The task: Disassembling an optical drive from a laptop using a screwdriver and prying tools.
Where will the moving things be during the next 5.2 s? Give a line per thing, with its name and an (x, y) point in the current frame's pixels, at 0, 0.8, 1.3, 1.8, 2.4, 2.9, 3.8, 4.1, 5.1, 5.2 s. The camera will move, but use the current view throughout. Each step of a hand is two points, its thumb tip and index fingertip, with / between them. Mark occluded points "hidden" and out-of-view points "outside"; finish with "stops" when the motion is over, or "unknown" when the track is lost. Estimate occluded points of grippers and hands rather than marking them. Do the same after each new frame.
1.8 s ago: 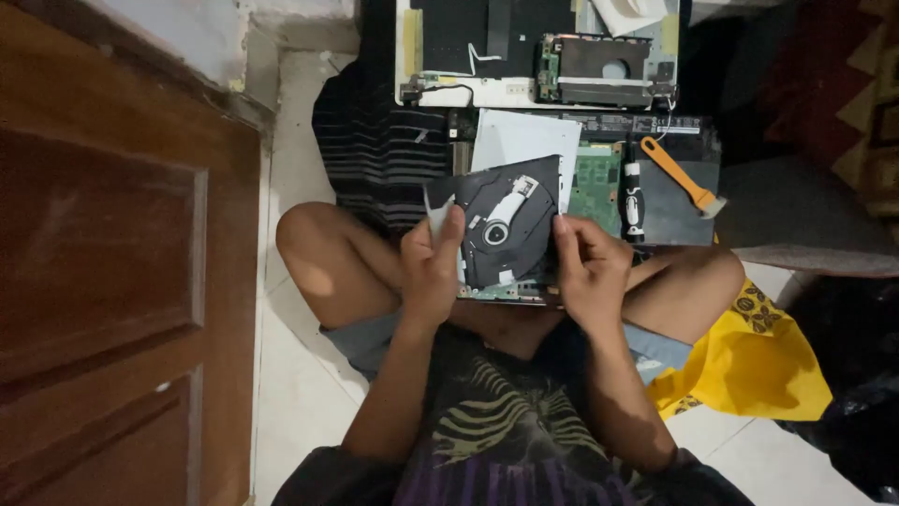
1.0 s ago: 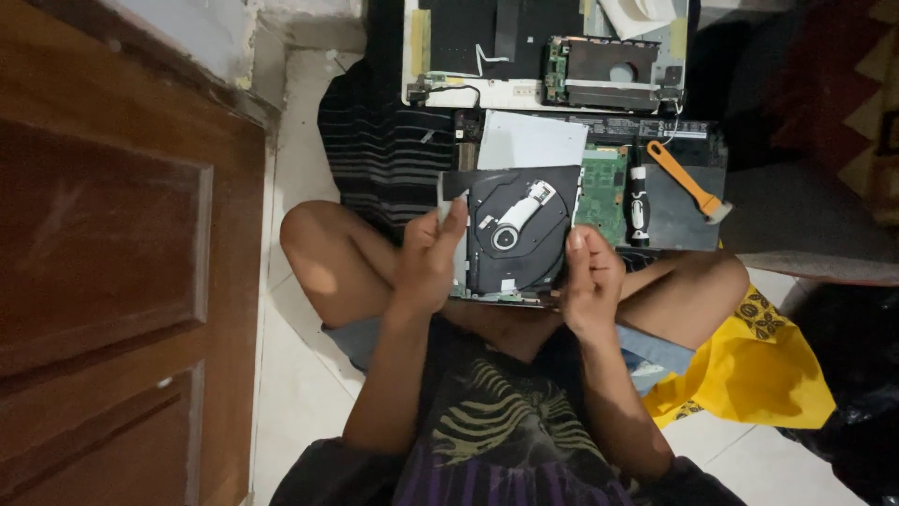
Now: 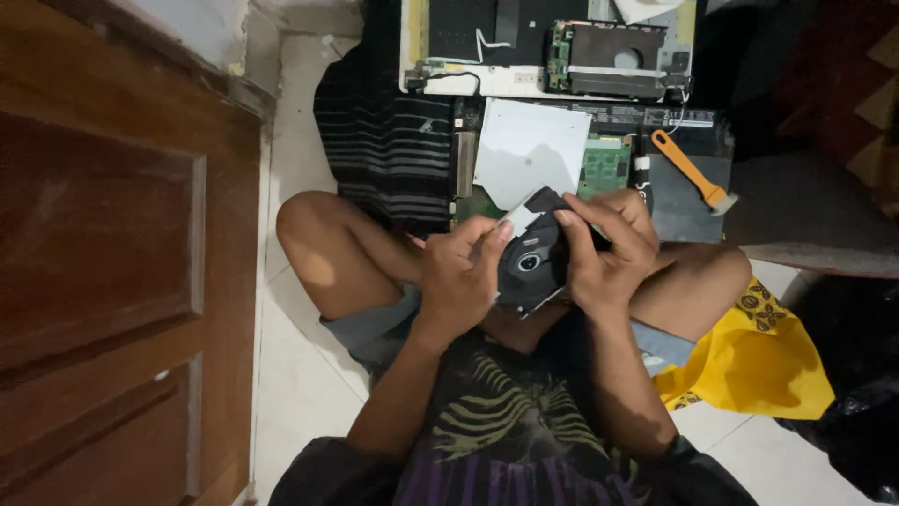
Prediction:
black and silver optical drive: (530, 253) (535, 257) (532, 260) (532, 263) (549, 256) (531, 189) (530, 182) (551, 181) (570, 192) (557, 184)
left hand: (505, 222)/(510, 242) (508, 216)/(519, 240) (507, 221)/(513, 244) (510, 225)/(511, 253) (513, 225)/(514, 245) (417, 212)/(457, 175) (498, 225)/(478, 165) (508, 240)/(486, 165) (528, 271)/(507, 192) (518, 257)/(491, 185)
right hand: (554, 208)/(568, 192) (565, 216)/(577, 201) (561, 209)/(563, 200) (564, 212)/(567, 208) (612, 184)/(617, 183) (608, 196)/(602, 190) (565, 298)/(576, 281) (569, 311)/(585, 293) (578, 298)/(606, 281) (572, 299)/(597, 281)

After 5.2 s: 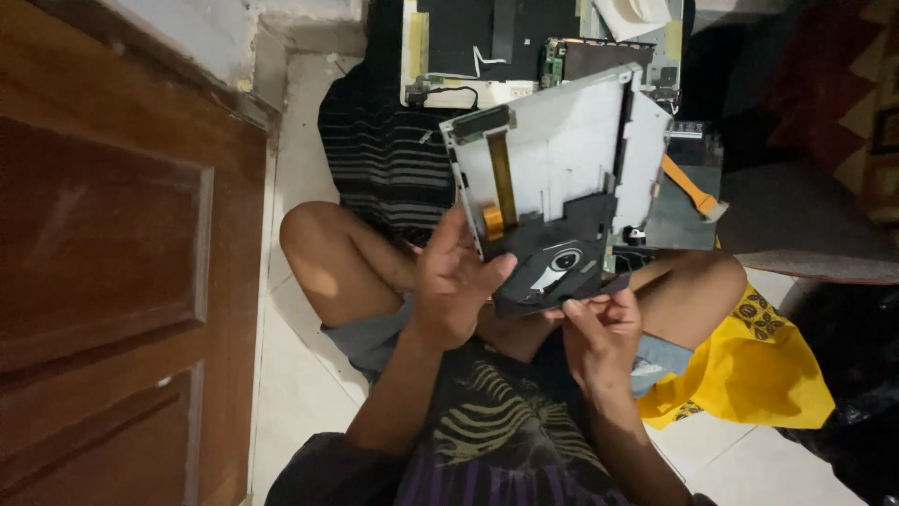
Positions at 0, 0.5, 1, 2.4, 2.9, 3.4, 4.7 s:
black and silver optical drive: (551, 190) (472, 176) (495, 177) (557, 222) (571, 232) (566, 233) (567, 239)
black and white screwdriver: (636, 233) (636, 233) (663, 202) (618, 291) (607, 279) (598, 283) (625, 257)
left hand: (513, 259)/(487, 189) (454, 233)/(423, 182) (468, 229)/(443, 180) (511, 246)/(500, 186) (519, 265)/(515, 204) (519, 266)/(511, 203) (516, 270)/(518, 212)
right hand: (568, 303)/(593, 285) (622, 247)/(642, 237) (634, 224)/(651, 217) (625, 289)/(655, 282) (626, 277)/(663, 273) (620, 274)/(657, 271) (628, 255)/(685, 268)

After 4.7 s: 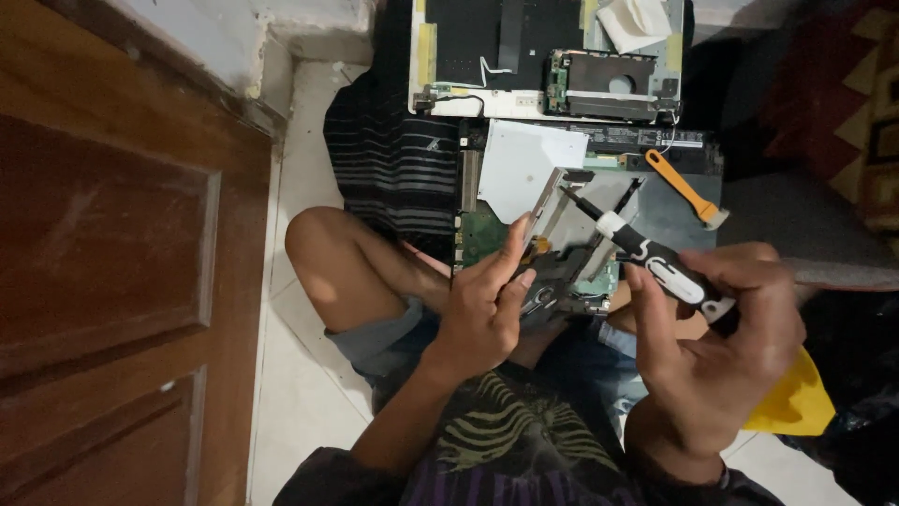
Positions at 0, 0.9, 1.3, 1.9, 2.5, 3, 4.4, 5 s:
black and silver optical drive: (573, 245) (574, 248) (569, 248) (560, 249) (560, 245) (570, 249) (543, 272) (543, 258)
black and white screwdriver: (649, 254) (643, 249) (634, 246) (609, 221) (603, 207) (705, 198) (631, 247) (590, 306)
left hand: (523, 275)/(525, 218) (526, 274)/(523, 212) (523, 271)/(519, 212) (520, 263)/(508, 208) (518, 257)/(503, 201) (525, 255)/(515, 203) (525, 256)/(503, 214) (519, 252)/(505, 226)
right hand: (636, 259)/(692, 272) (655, 250)/(701, 232) (640, 281)/(679, 230) (616, 234)/(654, 195) (622, 213)/(641, 208) (722, 231)/(715, 211) (652, 273)/(655, 257) (605, 326)/(622, 305)

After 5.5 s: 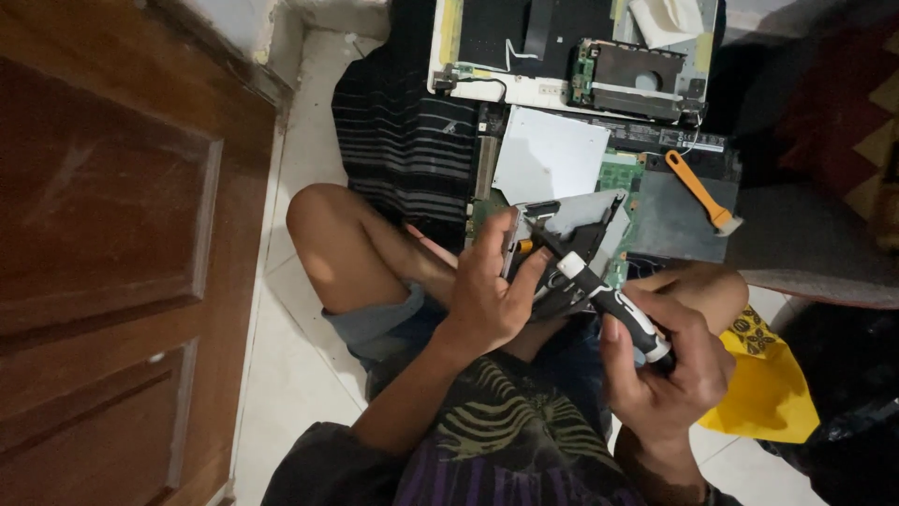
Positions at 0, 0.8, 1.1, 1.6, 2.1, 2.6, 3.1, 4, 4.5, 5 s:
black and silver optical drive: (567, 250) (569, 246) (564, 237) (565, 220) (566, 222) (562, 228) (560, 231) (555, 232) stops
black and white screwdriver: (603, 295) (599, 291) (586, 278) (580, 253) (610, 241) (605, 230) (604, 233) (596, 224) stops
left hand: (544, 251)/(530, 219) (542, 248)/(529, 211) (538, 239)/(522, 204) (545, 219)/(525, 187) (547, 222)/(527, 191) (545, 216)/(524, 191) (549, 217)/(531, 188) (543, 210)/(528, 183) (541, 210)/(525, 184) (540, 211)/(517, 182)
right hand: (613, 313)/(632, 293) (605, 312)/(624, 297) (588, 302)/(600, 284) (593, 290)/(575, 270) (612, 260)/(653, 235) (614, 251)/(651, 216) (599, 257)/(646, 217) (600, 241)/(640, 204) (596, 238)/(628, 208) (597, 241)/(628, 197)

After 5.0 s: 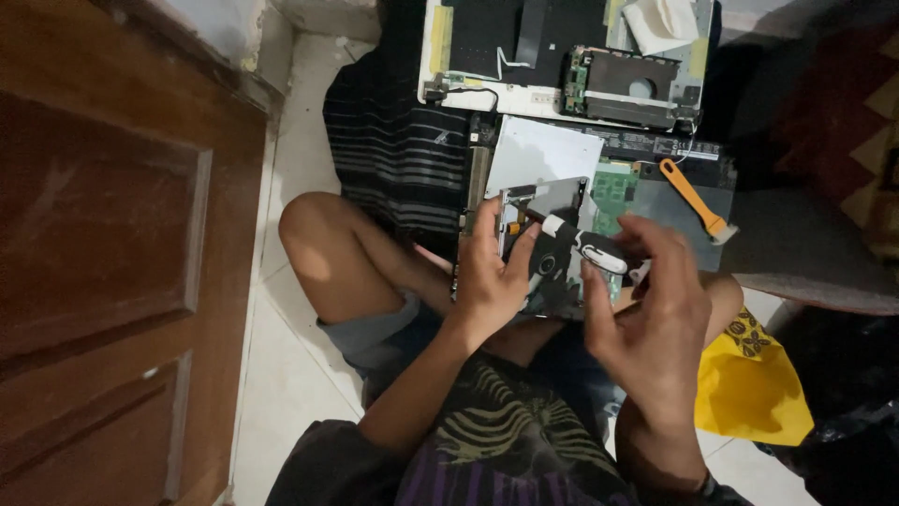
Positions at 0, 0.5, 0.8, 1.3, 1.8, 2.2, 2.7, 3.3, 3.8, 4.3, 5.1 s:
black and white screwdriver: (586, 243) (597, 249) (599, 249) (598, 249) (605, 249) stops
left hand: (533, 227)/(510, 197) (547, 242)/(525, 210) (547, 243)/(529, 215) (548, 239)/(532, 209) stops
right hand: (591, 263)/(622, 220) (592, 263)/(631, 223) (602, 255)/(632, 219) (601, 264)/(633, 223) (614, 257)/(649, 224) (608, 259)/(653, 217) (607, 253)/(660, 215) (595, 260)/(643, 225) (621, 248)/(635, 229) (606, 258)/(644, 218) (609, 253)/(640, 225)

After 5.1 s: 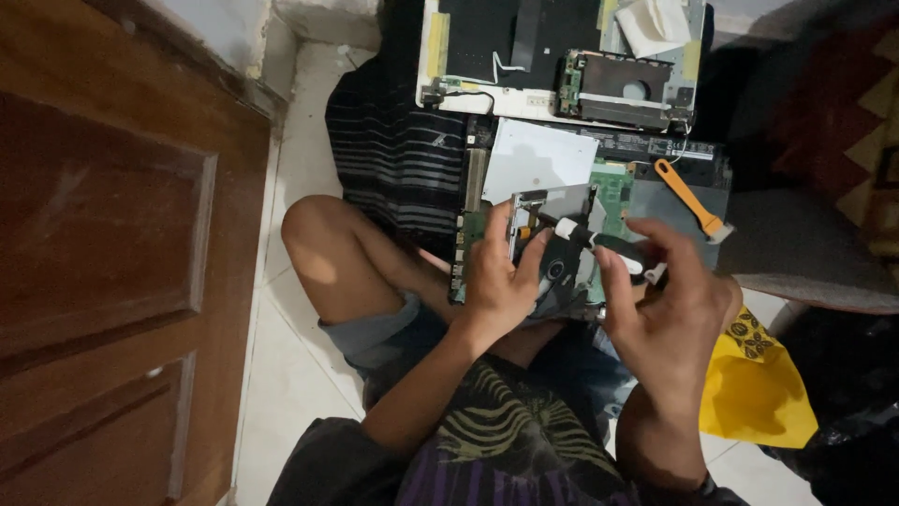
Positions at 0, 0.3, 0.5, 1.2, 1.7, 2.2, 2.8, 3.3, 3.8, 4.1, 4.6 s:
black and silver optical drive: (555, 250) (557, 249) (557, 249) (552, 245) (543, 230) (537, 227) stops
black and white screwdriver: (598, 243) (599, 242) (600, 241) (608, 244) (636, 253) (627, 258) (619, 256) (616, 254) (596, 254) (587, 252) (582, 255)
left hand: (545, 235)/(524, 209) (548, 230)/(529, 210) (547, 230)/(526, 210) (541, 224)/(522, 206) (534, 206)/(498, 172) (528, 200)/(492, 172) (526, 202)/(492, 173) (500, 195)/(514, 187) (518, 218)/(524, 229) (503, 214)/(514, 228) (510, 225)/(511, 227)
right hand: (601, 251)/(630, 223) (608, 245)/(630, 238) (608, 243)/(630, 239) (617, 246)/(634, 240) (677, 255)/(671, 253) (666, 261)/(667, 235) (661, 255)/(651, 241) (659, 253)/(646, 241) (636, 249)/(627, 236) (627, 247)/(619, 234) (617, 250)/(612, 236)

